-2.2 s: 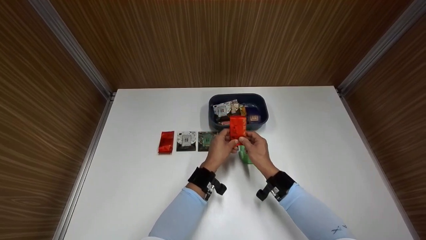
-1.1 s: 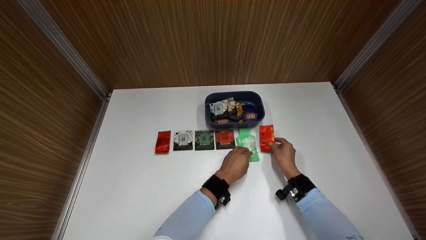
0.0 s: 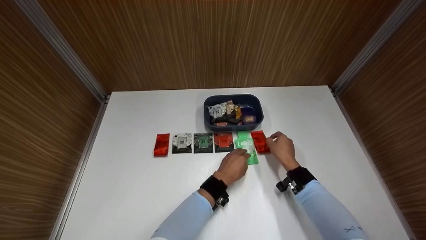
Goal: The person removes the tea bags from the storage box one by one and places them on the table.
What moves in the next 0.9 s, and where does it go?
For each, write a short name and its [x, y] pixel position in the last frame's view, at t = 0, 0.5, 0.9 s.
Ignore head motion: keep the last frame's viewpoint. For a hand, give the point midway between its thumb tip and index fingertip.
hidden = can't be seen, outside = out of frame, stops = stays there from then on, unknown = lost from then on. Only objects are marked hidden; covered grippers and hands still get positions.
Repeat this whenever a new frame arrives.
left hand: [250, 157] [237, 136] [230, 129]
right hand: [273, 137] [259, 121] [252, 114]

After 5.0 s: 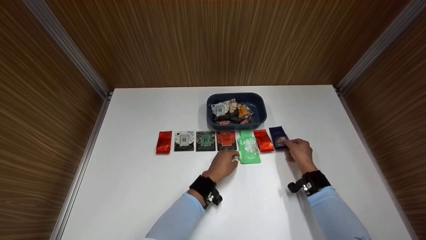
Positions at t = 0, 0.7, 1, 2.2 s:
left hand: [241, 157] [240, 157] [240, 157] [226, 116]
right hand: [289, 140] [283, 140] [285, 144] [237, 111]

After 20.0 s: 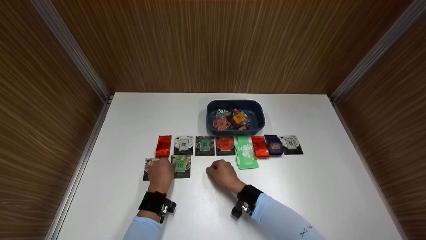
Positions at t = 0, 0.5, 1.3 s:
light green and black tea bag: [181, 167] [182, 166] [178, 158]

